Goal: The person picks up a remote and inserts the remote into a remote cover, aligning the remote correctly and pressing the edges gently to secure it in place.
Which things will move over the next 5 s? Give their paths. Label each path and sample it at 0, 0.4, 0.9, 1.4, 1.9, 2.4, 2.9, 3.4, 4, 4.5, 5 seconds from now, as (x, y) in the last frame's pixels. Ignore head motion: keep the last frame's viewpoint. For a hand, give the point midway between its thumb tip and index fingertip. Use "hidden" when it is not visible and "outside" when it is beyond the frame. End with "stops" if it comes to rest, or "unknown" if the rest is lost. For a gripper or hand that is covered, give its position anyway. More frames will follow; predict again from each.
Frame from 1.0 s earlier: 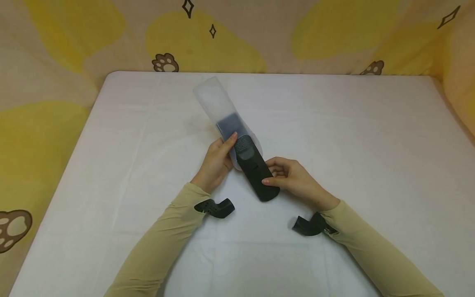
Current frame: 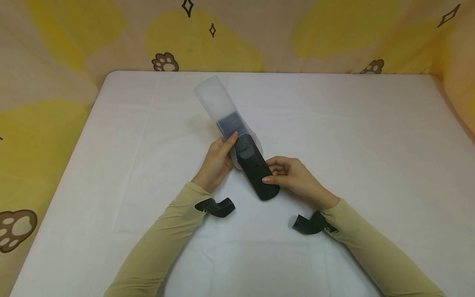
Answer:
left hand: (236, 135) (237, 135) (239, 137) (240, 139) (241, 140) (242, 140) (244, 140) (245, 141) (242, 140) (237, 137) (239, 137)

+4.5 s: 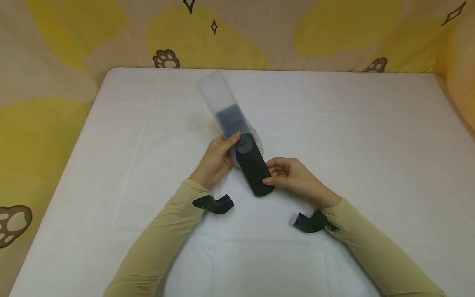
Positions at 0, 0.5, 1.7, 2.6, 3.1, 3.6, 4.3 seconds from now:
left hand: (238, 135) (240, 135) (245, 134) (247, 138) stops

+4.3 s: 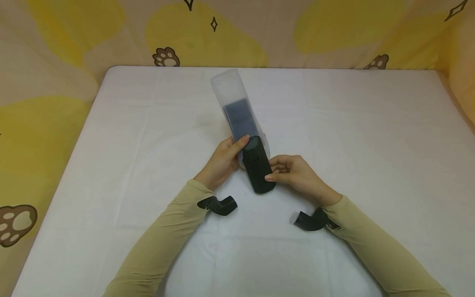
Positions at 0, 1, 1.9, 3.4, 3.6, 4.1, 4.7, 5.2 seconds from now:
black remote control: (250, 147) (250, 145) (247, 142) (248, 141) stops

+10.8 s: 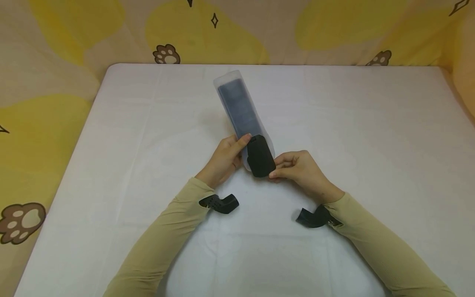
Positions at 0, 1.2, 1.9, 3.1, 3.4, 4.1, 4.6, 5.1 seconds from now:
black remote control: (247, 128) (248, 128) (249, 127) (251, 128) (252, 132) (254, 134) stops
translucent remote cover: (244, 122) (246, 124) (248, 125) (250, 126) (252, 131) (254, 134) stops
left hand: (251, 137) (253, 140) (256, 141) (260, 146) stops

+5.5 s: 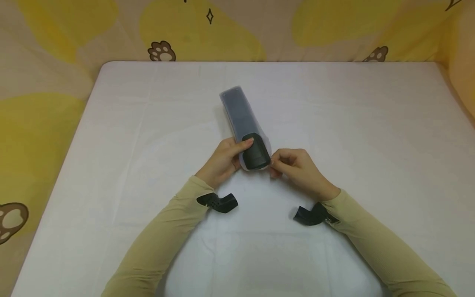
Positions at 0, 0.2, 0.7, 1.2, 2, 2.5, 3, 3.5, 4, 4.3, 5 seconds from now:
black remote control: (245, 129) (243, 128) (243, 127) (244, 126) (266, 143) (269, 144) (274, 141) (284, 135) stops
translucent remote cover: (245, 129) (243, 128) (243, 128) (244, 126) (266, 143) (269, 144) (274, 141) (284, 135) stops
left hand: (252, 142) (250, 140) (252, 137) (254, 140) (268, 161) (270, 161) (269, 168) (259, 171) (257, 172) (259, 169) (259, 167)
right hand: (268, 167) (268, 168) (267, 169) (267, 163) (268, 153) (270, 151) (275, 146) (284, 140) stops

